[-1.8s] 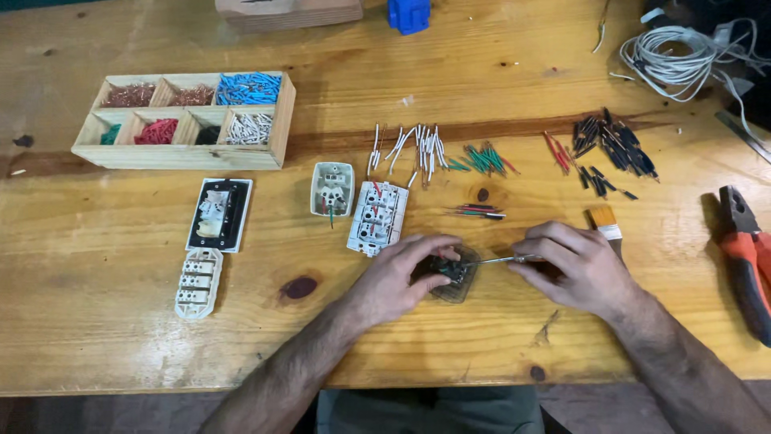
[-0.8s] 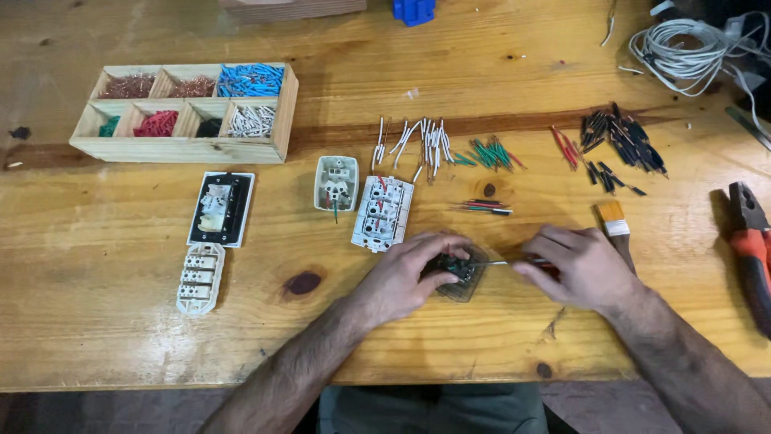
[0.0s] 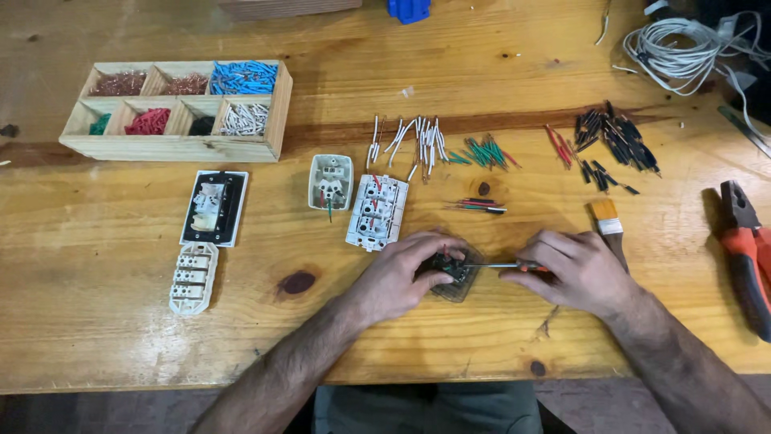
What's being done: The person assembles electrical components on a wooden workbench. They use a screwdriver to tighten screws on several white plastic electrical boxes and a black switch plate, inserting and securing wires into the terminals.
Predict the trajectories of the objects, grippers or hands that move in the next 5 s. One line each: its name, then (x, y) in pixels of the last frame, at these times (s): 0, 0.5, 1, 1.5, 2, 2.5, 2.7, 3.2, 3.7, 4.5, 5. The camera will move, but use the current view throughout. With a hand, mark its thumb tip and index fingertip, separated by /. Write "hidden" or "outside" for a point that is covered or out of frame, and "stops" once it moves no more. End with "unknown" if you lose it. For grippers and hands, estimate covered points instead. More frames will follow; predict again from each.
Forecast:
smoky translucent socket box: (451, 270) (450, 269) (453, 266) (452, 282) (447, 286) (448, 289) (448, 285) (452, 277) stops
orange-handled screwdriver: (522, 265) (522, 262) (529, 251) (530, 254) (531, 270) (530, 277) (520, 273) (527, 275) (522, 272) stops
short green wire: hidden hidden hidden hidden hidden (452, 282) (455, 278) (454, 270) (453, 269) (453, 267) (448, 264)
short red wire: hidden hidden hidden hidden hidden hidden (462, 286) (465, 275) (463, 274) (463, 272) (458, 264)
left hand: (455, 279)/(465, 244) (456, 278)/(464, 243) (468, 280)/(466, 232) (461, 301)/(460, 244) (455, 324)/(458, 259) (458, 315)/(455, 267) (460, 301)/(454, 269) (456, 291)/(455, 265) (454, 290)/(453, 265) (457, 288)/(455, 264) (452, 281)/(437, 264)
right hand: (513, 269)/(523, 260) (506, 277)/(518, 260) (518, 255)/(529, 250) (519, 253)/(532, 249) (520, 267)/(524, 267) (510, 281)/(523, 280) (508, 276)/(517, 272) (503, 277)/(511, 273) (497, 278)/(515, 267) (498, 275)/(503, 262) (509, 273)/(509, 263)

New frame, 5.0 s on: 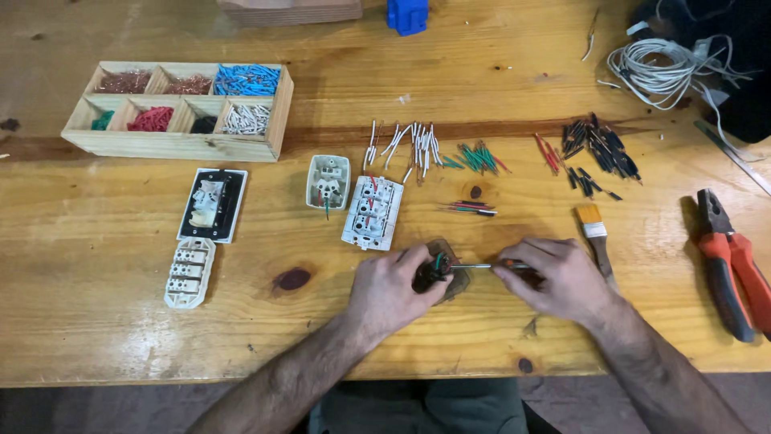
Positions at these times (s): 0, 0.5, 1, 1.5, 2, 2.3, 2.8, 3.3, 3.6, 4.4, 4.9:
smoky translucent socket box: (440, 271) (439, 271) (440, 270) (438, 272) (437, 270) (437, 272) (434, 275) (438, 276) (445, 277) (449, 284) (447, 286)
orange-handled screwdriver: (507, 266) (504, 271) (509, 271) (506, 272) (506, 271) (514, 252) (515, 245) (514, 246) (515, 248) (509, 249) (509, 249)
short black wire: hidden hidden hidden hidden hidden hidden hidden hidden hidden (467, 269) (477, 250)
left hand: (443, 278)/(428, 261) (445, 280)/(429, 264) (444, 277)/(430, 262) (444, 278)/(432, 264) (443, 277)/(429, 260) (446, 276)/(427, 260) (450, 310)/(432, 258) (419, 290)/(448, 234) (444, 306)/(447, 241) (468, 311)/(454, 266) (447, 315)/(439, 241)
right hand: (497, 271)/(497, 261) (499, 269)/(504, 268) (493, 278)/(508, 270) (489, 276)/(508, 271) (487, 274)/(507, 270) (498, 257)/(513, 249) (492, 253)/(505, 238) (494, 250)/(505, 236) (495, 253)/(507, 237) (475, 268)/(474, 266) (479, 253)/(480, 245)

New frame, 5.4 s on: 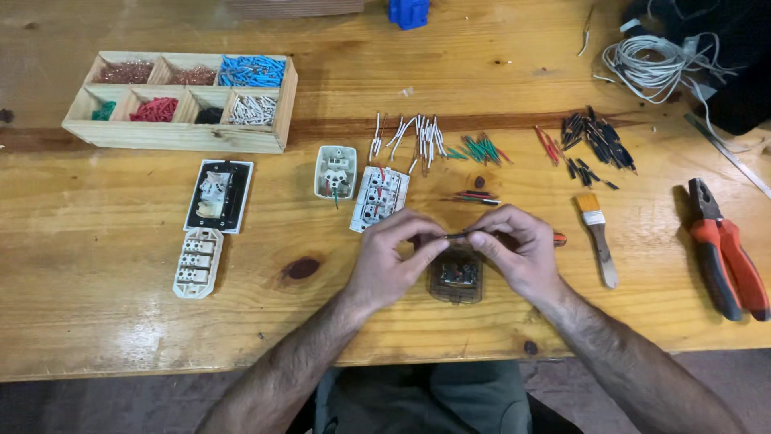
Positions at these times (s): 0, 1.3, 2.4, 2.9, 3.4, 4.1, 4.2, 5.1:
smoky translucent socket box: (457, 274) (457, 274) (457, 274) (458, 274) (457, 274) (451, 262) (452, 262) (444, 264)
orange-handled screwdriver: (510, 237) (510, 237) (510, 237) (513, 237) (516, 237) (517, 235) (520, 232) (512, 255)
short black wire: (458, 236) (462, 238) (479, 194) stops
left hand: (446, 242)/(446, 233) (445, 240)/(443, 234) (442, 261)/(460, 245) (452, 270)/(460, 265) (452, 271)/(458, 265) (455, 287)/(457, 239) (452, 282)/(461, 240) (452, 277)/(453, 246)
right hand: (468, 236)/(470, 227) (470, 235)/(469, 233) (501, 196)/(501, 191) (478, 241)/(475, 242) (503, 244)/(502, 234) (510, 243)/(512, 230) (512, 242)/(514, 231) (499, 258)/(502, 251)

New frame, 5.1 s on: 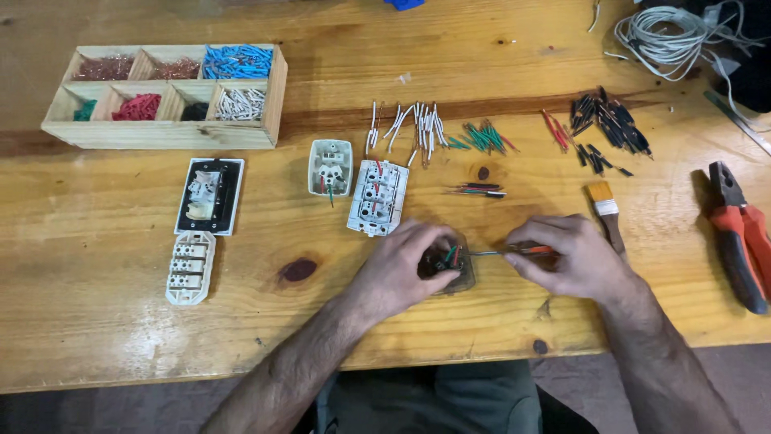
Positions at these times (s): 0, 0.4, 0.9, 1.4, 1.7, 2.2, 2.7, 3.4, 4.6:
orange-handled screwdriver: (519, 252) (510, 254) (507, 253) (519, 231) stops
short green wire: (449, 254) (448, 257) (449, 257) (447, 256) (451, 251) (458, 243) (454, 231) (477, 234) (487, 193)
left hand: (456, 276)/(456, 244) (457, 274)/(456, 233) (456, 273)/(456, 240) (449, 270)/(453, 248) (452, 257)/(456, 250) (461, 248)/(462, 241) (453, 235)/(462, 226) (458, 234)/(472, 232) (445, 227)/(446, 228)
right hand: (505, 255)/(508, 247) (496, 262)/(501, 256) (491, 265)/(499, 250) (503, 234)/(512, 225) (503, 234)/(507, 220) (470, 280)/(478, 255) (476, 270)/(477, 241) (479, 242)/(481, 237) (505, 194)/(507, 193)

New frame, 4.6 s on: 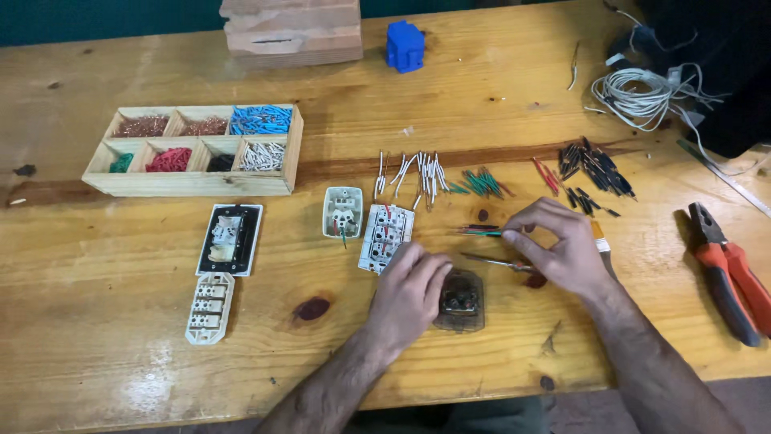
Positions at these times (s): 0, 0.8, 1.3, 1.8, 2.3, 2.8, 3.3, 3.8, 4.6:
orange-handled screwdriver: (517, 265) (517, 265) (517, 265) (529, 277) (530, 308) (526, 308) (525, 272) (523, 271) (518, 270)
short red wire: hidden hidden hidden hidden hidden hidden hidden (471, 287) (486, 259)
left hand: (451, 264)/(452, 265) (451, 284)/(460, 271) (460, 305)/(466, 293) (464, 309)/(467, 292) (463, 304)/(468, 287) (464, 302)/(468, 288) (468, 295)/(470, 288) (473, 298)/(472, 298) (478, 302)/(472, 272)
right hand: (504, 234)/(506, 232) (500, 226)/(502, 225) (501, 237)/(503, 233) (523, 292)/(524, 277) (526, 319)/(525, 303) (525, 308)/(528, 312) (517, 276)/(528, 270) (473, 290)/(469, 285) (506, 255)/(503, 249)

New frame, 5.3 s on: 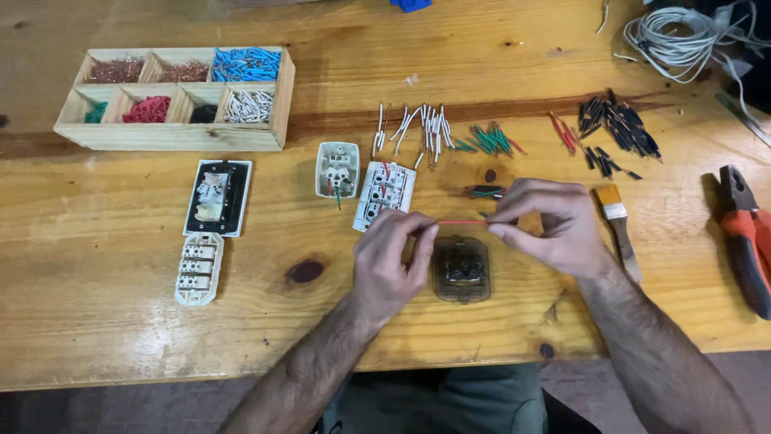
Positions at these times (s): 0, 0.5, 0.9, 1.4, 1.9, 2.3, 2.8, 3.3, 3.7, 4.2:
smoky translucent socket box: (461, 269) (461, 269) (461, 269) (461, 269) (467, 271) (467, 271) (464, 253) (460, 247) (447, 251) (293, 273)
short red wire: (461, 223) (469, 226) (488, 186) (478, 192) (477, 191) (472, 195) stops
left hand: (433, 227)/(433, 223) (442, 229)/(449, 228) (444, 225)/(447, 222) (461, 247)/(467, 241) (478, 283)/(474, 247) (468, 282)/(467, 256) (465, 261)/(463, 229) (451, 245)/(456, 226) (438, 247)/(436, 233) (292, 317)/(295, 297)
right hand: (484, 229)/(488, 227) (492, 217)/(494, 218) (515, 190)/(517, 185) (507, 192)/(504, 186) (504, 196)/(502, 187) (481, 256)/(481, 239) (481, 279)/(473, 244) (473, 286)/(470, 197) (449, 283)/(455, 214) (313, 310)/(293, 233)

